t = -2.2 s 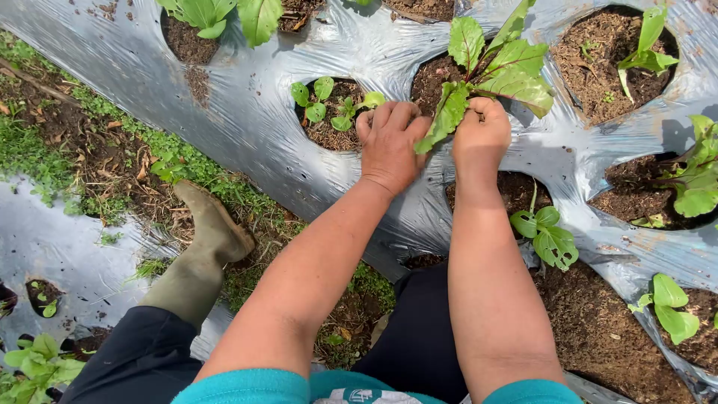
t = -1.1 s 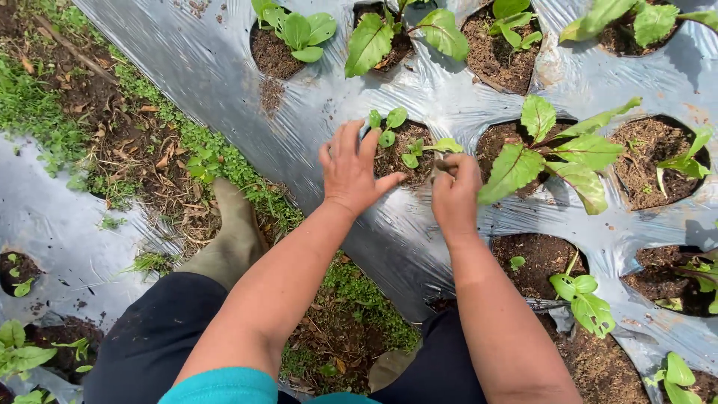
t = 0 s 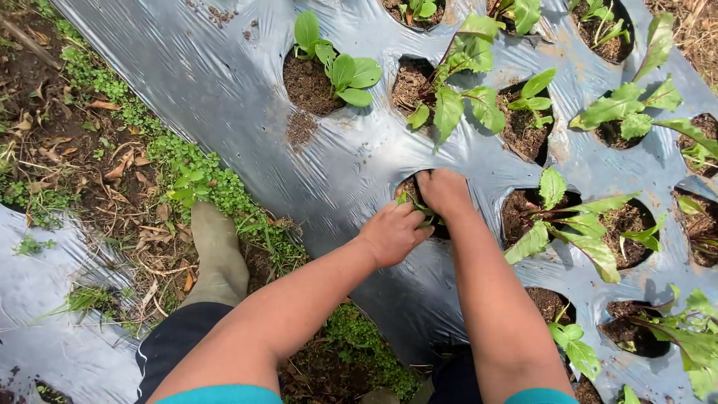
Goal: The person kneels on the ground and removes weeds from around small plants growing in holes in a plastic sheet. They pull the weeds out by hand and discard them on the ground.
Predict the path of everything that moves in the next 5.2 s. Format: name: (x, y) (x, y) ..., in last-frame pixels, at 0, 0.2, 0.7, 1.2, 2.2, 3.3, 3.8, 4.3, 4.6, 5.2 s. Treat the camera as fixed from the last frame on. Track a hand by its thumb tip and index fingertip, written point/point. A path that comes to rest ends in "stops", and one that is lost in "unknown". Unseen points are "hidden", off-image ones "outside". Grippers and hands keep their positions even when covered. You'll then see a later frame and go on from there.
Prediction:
left hand: (423, 232)/(426, 233) (419, 232)/(421, 233) (413, 186)/(417, 193) (423, 227)/(455, 211) (435, 185)/(440, 181) (447, 271)/(451, 231) (423, 256)/(413, 208) (446, 264)/(423, 217) (435, 272)/(414, 219) (347, 179)/(331, 143)
right hand: (422, 174)/(435, 189) (404, 184)/(417, 187) (425, 188)/(423, 172) (454, 260)/(445, 250) (410, 214)/(416, 202) (458, 246)/(456, 236) (454, 250)/(457, 242) (449, 248)/(454, 240) (449, 246)/(454, 238) (449, 235)/(451, 227)

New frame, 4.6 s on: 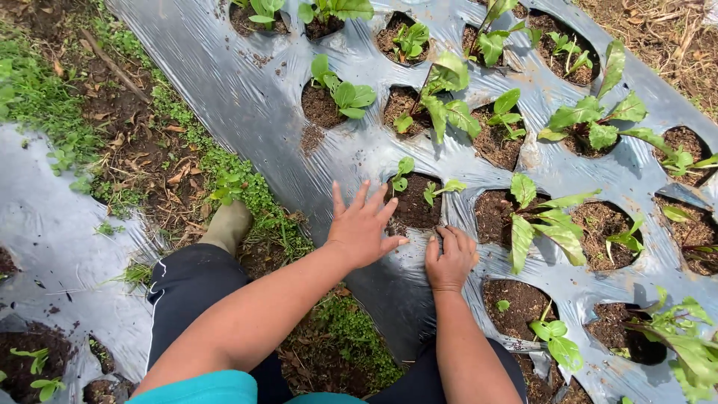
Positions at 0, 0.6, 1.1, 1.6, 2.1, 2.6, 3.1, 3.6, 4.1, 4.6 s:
leafy beet seedling with red stems: (440, 99) (440, 99) (440, 99) (440, 99) (414, 93) (385, 57) (389, 45) (423, 25) (423, 25) (430, 70)
left hand: (406, 240)/(393, 201) (335, 160)/(329, 140) (353, 127)/(362, 113) (361, 89)/(372, 69) (389, 81)/(403, 51) (384, 90)/(398, 71) (387, 81)/(395, 68) (385, 53)/(399, 47) (380, 59)/(391, 59) (385, 64)/(406, 80)
right hand: (434, 237)/(438, 230) (436, 229)/(439, 223) (402, 178)/(411, 169) (427, 161)/(433, 159) (422, 158)/(431, 161) (429, 172)/(446, 170) (414, 142)/(418, 143) (399, 133)/(408, 131) (395, 99)/(407, 88) (410, 124)/(418, 126)

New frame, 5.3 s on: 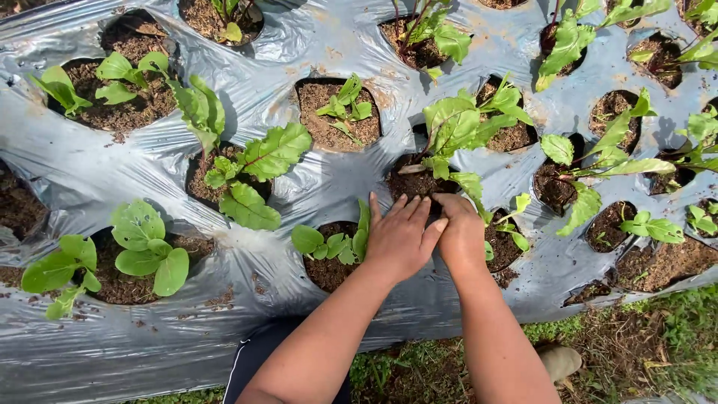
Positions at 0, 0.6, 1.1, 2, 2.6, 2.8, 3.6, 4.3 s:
left hand: (444, 223)/(429, 198) (448, 236)/(420, 207) (421, 203)/(414, 185) (431, 215)/(419, 193) (413, 288)/(411, 254) (323, 307)/(321, 278) (294, 261)/(291, 230) (305, 258)/(307, 233)
right hand: (444, 208)/(435, 189) (454, 214)/(450, 204) (432, 202)/(431, 183) (435, 197)/(433, 175) (438, 201)/(436, 173) (432, 183)/(434, 159) (344, 258)/(328, 240) (346, 236)/(344, 217)

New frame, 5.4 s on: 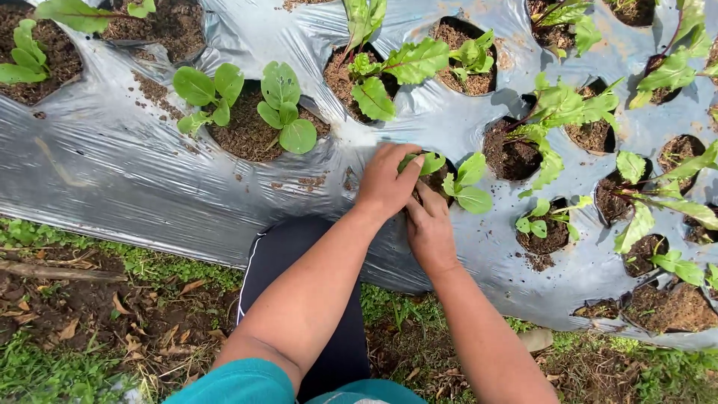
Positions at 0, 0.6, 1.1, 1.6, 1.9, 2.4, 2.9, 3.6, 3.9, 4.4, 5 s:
left hand: (415, 154)/(415, 143) (436, 198)/(434, 188) (438, 197)/(447, 171) (440, 199)/(446, 168) (441, 216)/(446, 211) (427, 201)/(432, 187) (412, 200)/(430, 186) (391, 148)/(387, 123) (394, 141)/(390, 113) (400, 144)/(393, 118) (418, 159)/(412, 133)
right hand: (410, 204)/(403, 190) (438, 210)/(436, 202) (443, 211)/(437, 205) (445, 196)/(447, 185) (453, 196)/(441, 194) (456, 182)/(442, 171) (443, 213)/(435, 205) (428, 252)/(424, 243) (403, 186)/(404, 164) (397, 193)/(398, 185) (407, 224)/(424, 204)

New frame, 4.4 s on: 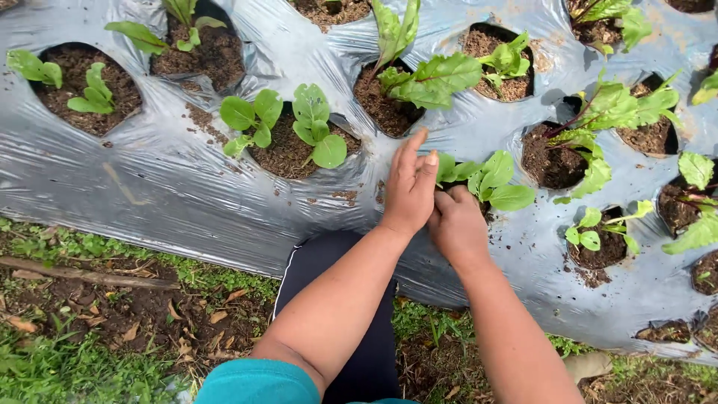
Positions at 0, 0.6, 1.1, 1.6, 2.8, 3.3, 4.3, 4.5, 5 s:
beet seedling with broad crinkled leaves: (413, 70) (413, 70) (413, 70) (413, 70) (427, 79) (406, 163) (385, 58) (429, 58) (403, 63)
left hand: (431, 159)/(423, 133) (450, 174)/(443, 147) (449, 181)/(430, 145) (456, 242)/(433, 202) (415, 114)/(410, 42) (399, 146)/(400, 138) (371, 85)/(365, 76) (405, 74)/(400, 48) (393, 135)/(379, 109)
right hand: (431, 207)/(431, 198) (442, 238)/(459, 217) (431, 241)/(452, 227) (430, 232)/(447, 215) (513, 107)/(519, 98) (388, 95)/(391, 61) (405, 124)/(400, 100) (386, 129)/(389, 102) (408, 111)/(409, 90)

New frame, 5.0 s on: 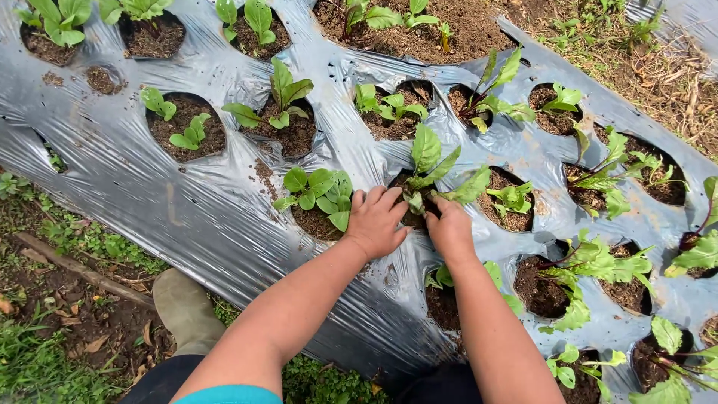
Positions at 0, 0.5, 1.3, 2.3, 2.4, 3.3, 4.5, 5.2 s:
left hand: (409, 229)/(404, 206) (401, 186)/(408, 178) (283, 178)/(286, 160) (291, 253)/(301, 225) (289, 258)/(302, 228) (294, 186)/(296, 178) (318, 216)/(323, 219) (309, 206)/(325, 209)
right hand: (425, 213)/(430, 198) (403, 219)/(401, 209) (326, 252)/(316, 239) (324, 187)/(338, 177) (335, 176)/(345, 184) (315, 225)/(310, 197) (360, 231)/(365, 207) (324, 249)/(315, 238)

